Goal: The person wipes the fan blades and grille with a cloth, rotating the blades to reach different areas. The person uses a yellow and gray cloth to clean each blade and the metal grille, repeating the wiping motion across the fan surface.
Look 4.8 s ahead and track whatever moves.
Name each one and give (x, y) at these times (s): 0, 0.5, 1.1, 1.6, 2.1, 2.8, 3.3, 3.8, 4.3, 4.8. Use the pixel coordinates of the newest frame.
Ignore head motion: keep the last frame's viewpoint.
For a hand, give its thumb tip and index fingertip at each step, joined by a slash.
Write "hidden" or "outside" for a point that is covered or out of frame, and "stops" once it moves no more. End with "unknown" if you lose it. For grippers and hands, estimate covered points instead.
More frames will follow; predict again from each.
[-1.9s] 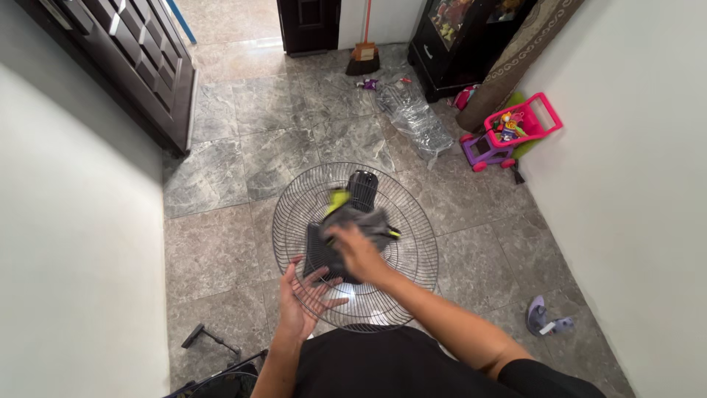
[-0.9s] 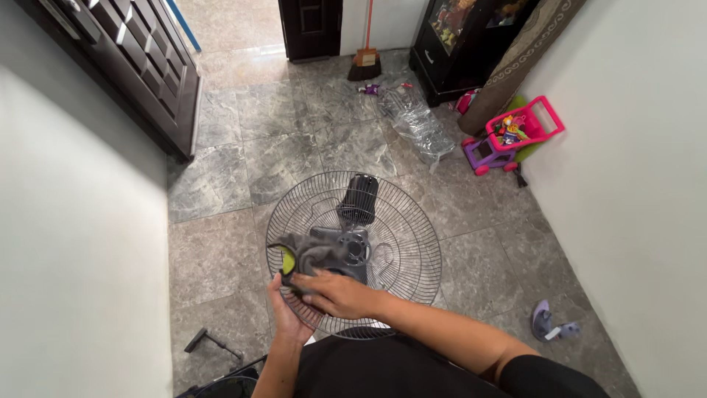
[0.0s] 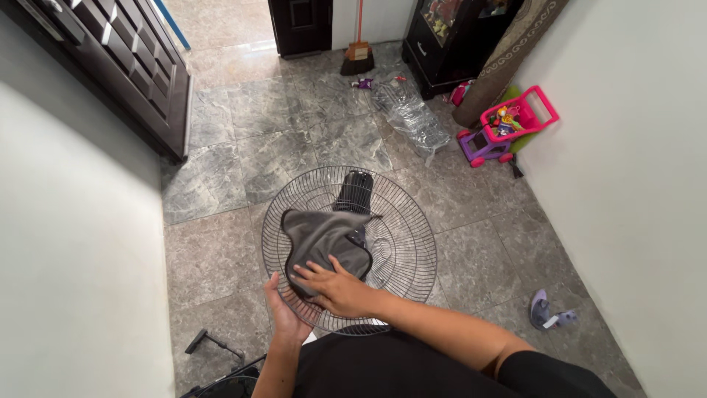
gray and yellow cloth: (326, 249) (326, 231) (346, 220) (354, 217) (347, 214) (323, 248) (326, 252) (333, 232) (318, 254) (328, 238)
left hand: (273, 274)/(311, 268) (272, 275)/(299, 255) (276, 276)/(299, 254) (276, 278)/(301, 257) (277, 277)/(308, 262) (270, 270)/(316, 260) (269, 279)/(308, 260) (273, 276)/(309, 259) (278, 276)/(314, 263) (281, 280)/(308, 262)
right hand: (320, 291)/(299, 270) (342, 261)/(319, 247) (337, 259)/(326, 235) (340, 251)/(330, 228) (334, 246)/(326, 225) (316, 295)/(296, 276) (324, 293)/(304, 273) (334, 274)/(335, 267) (333, 285)/(329, 246) (335, 254)/(330, 241)

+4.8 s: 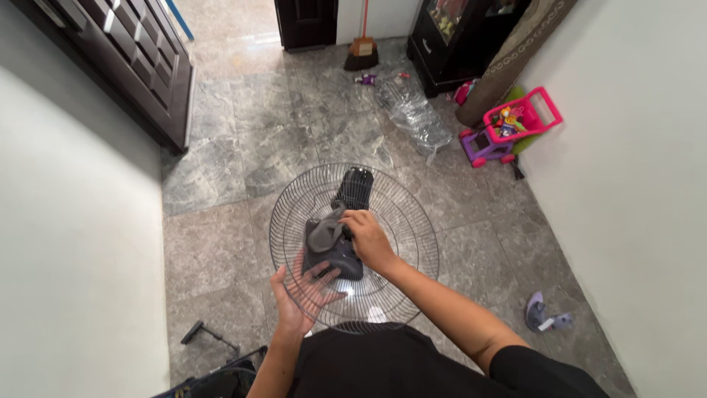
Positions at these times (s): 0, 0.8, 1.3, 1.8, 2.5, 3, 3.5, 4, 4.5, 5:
gray and yellow cloth: (330, 230) (319, 243) (325, 232) (348, 209) (321, 248) (316, 244) (316, 238) (302, 263) (311, 268) (322, 246)
left hand: (282, 269)/(309, 253) (277, 267)/(311, 252) (279, 268)/(309, 251) (279, 269)/(307, 250) (279, 267)/(311, 252) (277, 266)/(310, 252) (282, 272)/(312, 254) (267, 264)/(308, 257) (278, 259)/(316, 252) (277, 260)/(307, 248)
right hand: (336, 246)/(332, 232) (321, 267)/(314, 250) (332, 251)/(325, 237) (345, 240)/(334, 218) (332, 269)/(307, 252) (333, 272)/(312, 252) (345, 257)/(327, 232) (326, 288)/(309, 273) (331, 289)/(315, 253) (346, 269)/(329, 240)

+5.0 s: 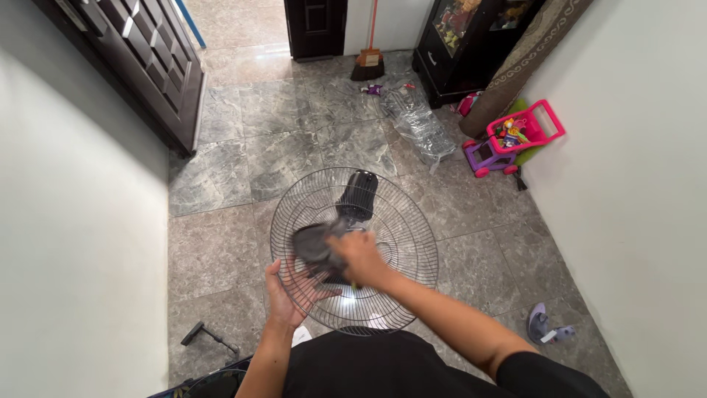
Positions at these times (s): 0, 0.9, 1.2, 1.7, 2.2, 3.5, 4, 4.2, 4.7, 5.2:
gray and yellow cloth: (320, 247) (314, 255) (320, 252) (312, 263) (314, 257) (332, 229) (330, 238) (306, 264) (321, 267) (338, 238)
left hand: (276, 260)/(305, 249) (272, 263)/(305, 247) (274, 262)/(310, 253) (272, 268)/(306, 251) (275, 257)/(313, 255) (279, 261)/(303, 248) (272, 266)/(299, 246) (271, 269)/(301, 249) (275, 283)/(302, 258) (278, 292)/(303, 262)
right hand: (344, 270)/(327, 241) (333, 280)/(315, 249) (328, 283)/(316, 251) (331, 284)/(316, 260) (319, 290)/(305, 261) (328, 266)/(326, 244) (334, 266)/(329, 253) (330, 277)/(319, 260) (340, 277)/(330, 257) (347, 258)/(343, 239)

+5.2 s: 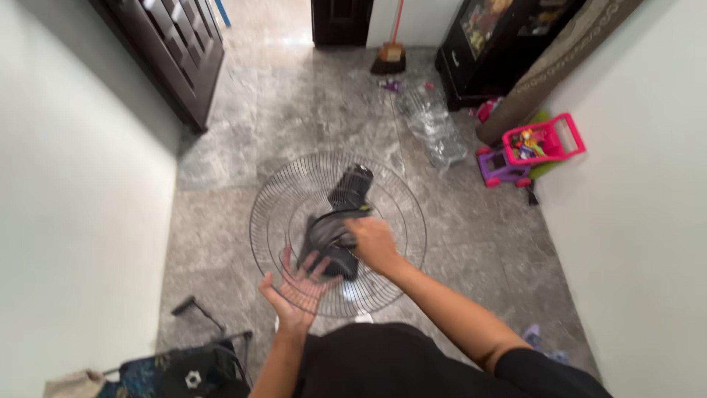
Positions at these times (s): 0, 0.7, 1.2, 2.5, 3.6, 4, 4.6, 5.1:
gray and yellow cloth: (334, 229) (296, 250) (291, 256) (339, 222) (285, 259) (287, 254) (301, 241) (310, 229)
left hand: (267, 272)/(297, 248) (254, 255)/(301, 246) (253, 253)/(306, 251) (261, 259)/(300, 248) (264, 257)/(299, 257) (255, 245)/(296, 239) stops
right hand: (340, 250)/(338, 230) (320, 277)/(303, 252) (309, 275)/(294, 253) (328, 252)/(326, 225) (305, 287)/(289, 255) (305, 284)/(289, 249) (317, 259)/(313, 235) (325, 252)/(321, 233)

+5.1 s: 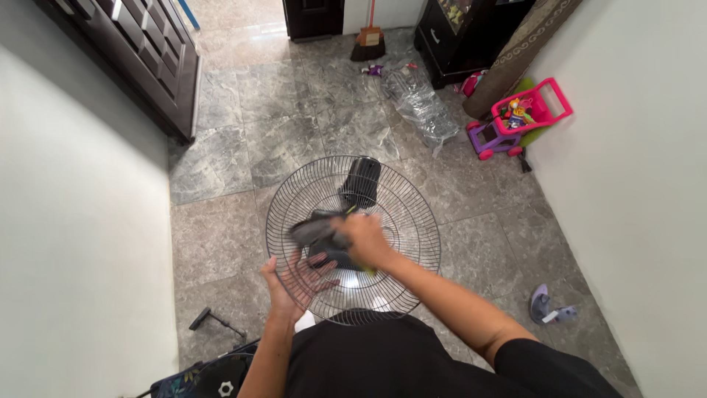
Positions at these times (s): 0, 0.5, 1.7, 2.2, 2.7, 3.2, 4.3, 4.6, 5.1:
gray and yellow cloth: (321, 233) (331, 234) (349, 201) (343, 223) (334, 226) (321, 234) (307, 252) (333, 234) (307, 264)
left hand: (269, 260)/(310, 247) (268, 266)/(311, 250) (283, 261)/(319, 247) (276, 263)/(309, 247) (276, 259)/(310, 243) (286, 253)/(318, 245) (272, 265)/(300, 243) (277, 262)/(309, 244) (276, 259)/(311, 243)
right hand: (340, 254)/(333, 236) (351, 252)/(339, 232) (345, 240)/(336, 213) (339, 255)/(333, 230) (327, 258)/(324, 255) (323, 263)/(312, 232) (333, 269)/(308, 246) (338, 267)/(325, 240) (340, 273)/(318, 255)

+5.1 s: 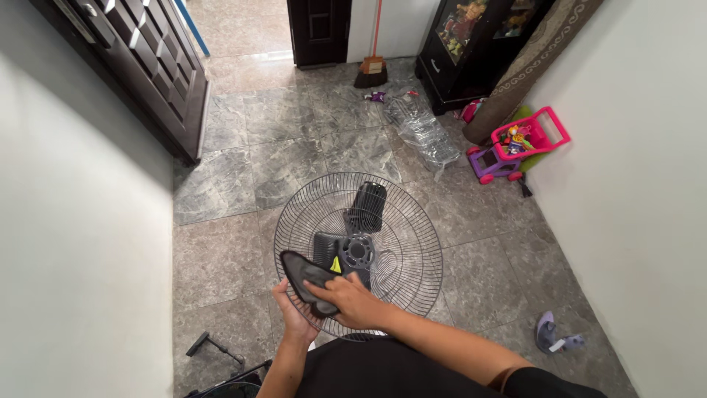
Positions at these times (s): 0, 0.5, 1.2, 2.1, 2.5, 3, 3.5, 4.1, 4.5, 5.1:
gray and yellow cloth: (308, 281) (316, 274) (347, 223) (304, 300) (308, 293) (313, 282) (315, 248) (319, 267) (336, 247) (323, 262)
left hand: (278, 275)/(313, 259) (281, 276)/(318, 264) (290, 281)/(310, 262) (277, 279)/(299, 260) (275, 281)/(297, 261) (281, 272)/(312, 263) (279, 278)/(303, 259) (281, 277)/(309, 260) (285, 282)/(305, 259) (281, 271)/(325, 270)
right hand: (342, 291)/(320, 271) (346, 284)/(315, 269) (345, 259)/(339, 233) (311, 326)/(292, 304) (309, 327)/(297, 308) (326, 310)/(305, 287) (322, 280)/(314, 253) (328, 294)/(307, 265) (340, 276)/(316, 254) (319, 296)/(302, 255)

